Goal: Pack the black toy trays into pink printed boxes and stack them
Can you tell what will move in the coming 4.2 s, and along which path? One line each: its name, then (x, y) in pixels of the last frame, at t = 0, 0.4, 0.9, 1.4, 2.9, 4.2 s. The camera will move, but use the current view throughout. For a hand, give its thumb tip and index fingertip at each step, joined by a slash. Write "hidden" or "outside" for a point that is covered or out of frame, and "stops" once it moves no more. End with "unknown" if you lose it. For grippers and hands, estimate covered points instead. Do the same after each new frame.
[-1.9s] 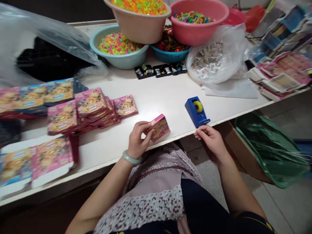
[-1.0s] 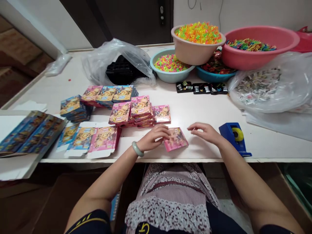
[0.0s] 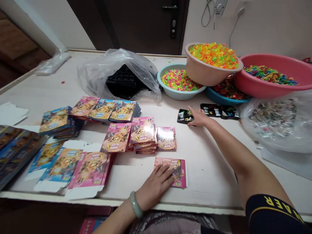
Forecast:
pink printed box: (171, 172) (169, 173) (167, 172) (173, 185) (174, 179) (205, 206)
black toy tray: (186, 116) (197, 151) (201, 161) (206, 206) (194, 190) (209, 204)
left hand: (165, 186)/(175, 179) (159, 186)/(172, 180) (184, 189)/(181, 180) (179, 189)/(175, 193) (189, 188)/(183, 188) (195, 204)/(189, 178)
right hand: (188, 124)/(189, 107) (196, 160)/(204, 140) (200, 167)/(196, 154) (205, 211)/(194, 195) (189, 194)/(187, 183) (209, 193)/(205, 183)

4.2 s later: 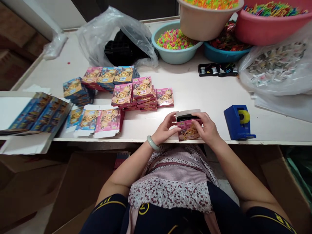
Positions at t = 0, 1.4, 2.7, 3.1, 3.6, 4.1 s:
pink printed box: (189, 128) (182, 131) (187, 122) (186, 122) (187, 124) (191, 128)
left hand: (180, 124)/(177, 113) (179, 126)/(178, 127) (179, 123)/(182, 117) (179, 123)/(182, 117) (181, 125)/(184, 119) (187, 130)/(197, 121)
right hand: (193, 121)/(190, 115) (190, 126)/(189, 125) (251, 129)/(250, 128) (250, 133)/(248, 132) (240, 139)/(238, 141) (192, 123)/(194, 113)

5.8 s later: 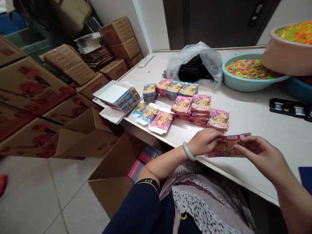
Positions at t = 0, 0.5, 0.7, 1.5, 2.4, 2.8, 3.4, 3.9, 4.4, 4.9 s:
pink printed box: (227, 146) (236, 144) (229, 141) (235, 152) (238, 154) (250, 151) (252, 152) (268, 163) (259, 152) (224, 140)
left hand: (220, 139)/(224, 138) (226, 148)/(228, 139) (220, 139)/(225, 132) (228, 143)/(231, 142) (232, 149)/(234, 144) (244, 144)/(239, 136) (248, 148)/(246, 140) (259, 159)/(272, 150) (251, 145)/(275, 146) (211, 132)/(222, 134)
right hand: (234, 146)/(239, 142) (233, 146)/(227, 146) (238, 142)/(235, 136) (250, 156)/(249, 150) (254, 157)/(248, 152) outside outside (310, 191)/(298, 183) (265, 155)/(266, 154) (287, 116)/(286, 111)

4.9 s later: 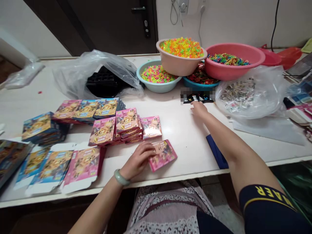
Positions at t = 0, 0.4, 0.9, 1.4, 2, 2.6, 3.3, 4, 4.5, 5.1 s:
pink printed box: (162, 155) (159, 154) (153, 161) (148, 161) (148, 163) (155, 159) (165, 162) (172, 168) (173, 169) (172, 177)
black toy tray: (191, 98) (190, 97) (183, 119) (183, 146) (178, 165) (171, 162) (178, 165) (171, 161) (172, 164) hidden
left hand: (148, 156)/(157, 153) (155, 170)/(160, 157) (147, 171)/(156, 162) (157, 172)/(158, 163) (157, 165)/(154, 169) (167, 160)/(163, 163) (178, 163)/(175, 165) (167, 167)/(158, 152) (163, 169)/(164, 165) (168, 173)/(168, 170)
right hand: (192, 109)/(191, 105) (192, 102)/(189, 102) (183, 124)/(180, 123) (183, 151)/(182, 143) (182, 173)/(173, 165) (171, 171)/(164, 162) (181, 166)/(180, 164) (182, 158)/(180, 153) (185, 165)/(181, 160) (181, 170)/(181, 168)

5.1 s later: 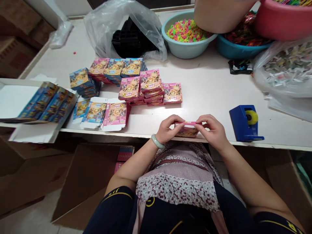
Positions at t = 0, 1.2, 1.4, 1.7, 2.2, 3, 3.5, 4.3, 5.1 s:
pink printed box: (188, 130) (198, 120) (198, 120) (198, 121) (197, 120) (174, 90) stops
pink printed box: (116, 115) (116, 115) (116, 115) (116, 115) (116, 115) (116, 116) (137, 116) (182, 115) (177, 117)
left hand: (184, 126)/(185, 124) (189, 121)/(189, 115) (190, 122)/(192, 116) (192, 122)/(194, 117) (196, 125)/(204, 116) (112, 112)/(106, 114) unknown
right hand: (197, 126)/(197, 125) (258, 130)/(257, 130) (261, 133)/(256, 133) (247, 139)/(244, 141) (198, 119)/(201, 109) (180, 89)/(183, 87) (183, 100)/(182, 95) (187, 114)/(187, 108) (184, 124)/(185, 121)

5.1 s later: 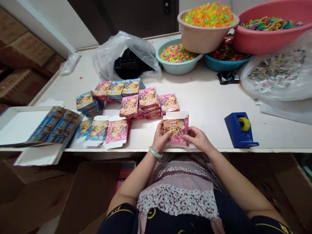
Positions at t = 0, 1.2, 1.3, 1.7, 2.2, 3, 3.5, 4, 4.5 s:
pink printed box: (175, 130) (172, 132) (173, 132) (172, 133) (170, 142) (175, 134) (187, 132) (187, 136) (187, 140)
left hand: (171, 130)/(164, 118) (170, 138)/(173, 136) (170, 138)/(173, 136) (170, 138)/(174, 138) (168, 153)/(176, 146) (167, 147)/(172, 135) (176, 134)/(175, 121) (177, 131)/(178, 125) (181, 137)/(183, 134)
right hand: (182, 136)/(183, 132) (177, 138)/(177, 131) (178, 138)/(179, 132) (177, 139)/(178, 134) (176, 145)/(176, 140) (187, 136)/(184, 134) (198, 133)/(199, 122) (198, 128)/(197, 124) (196, 134)/(194, 133)

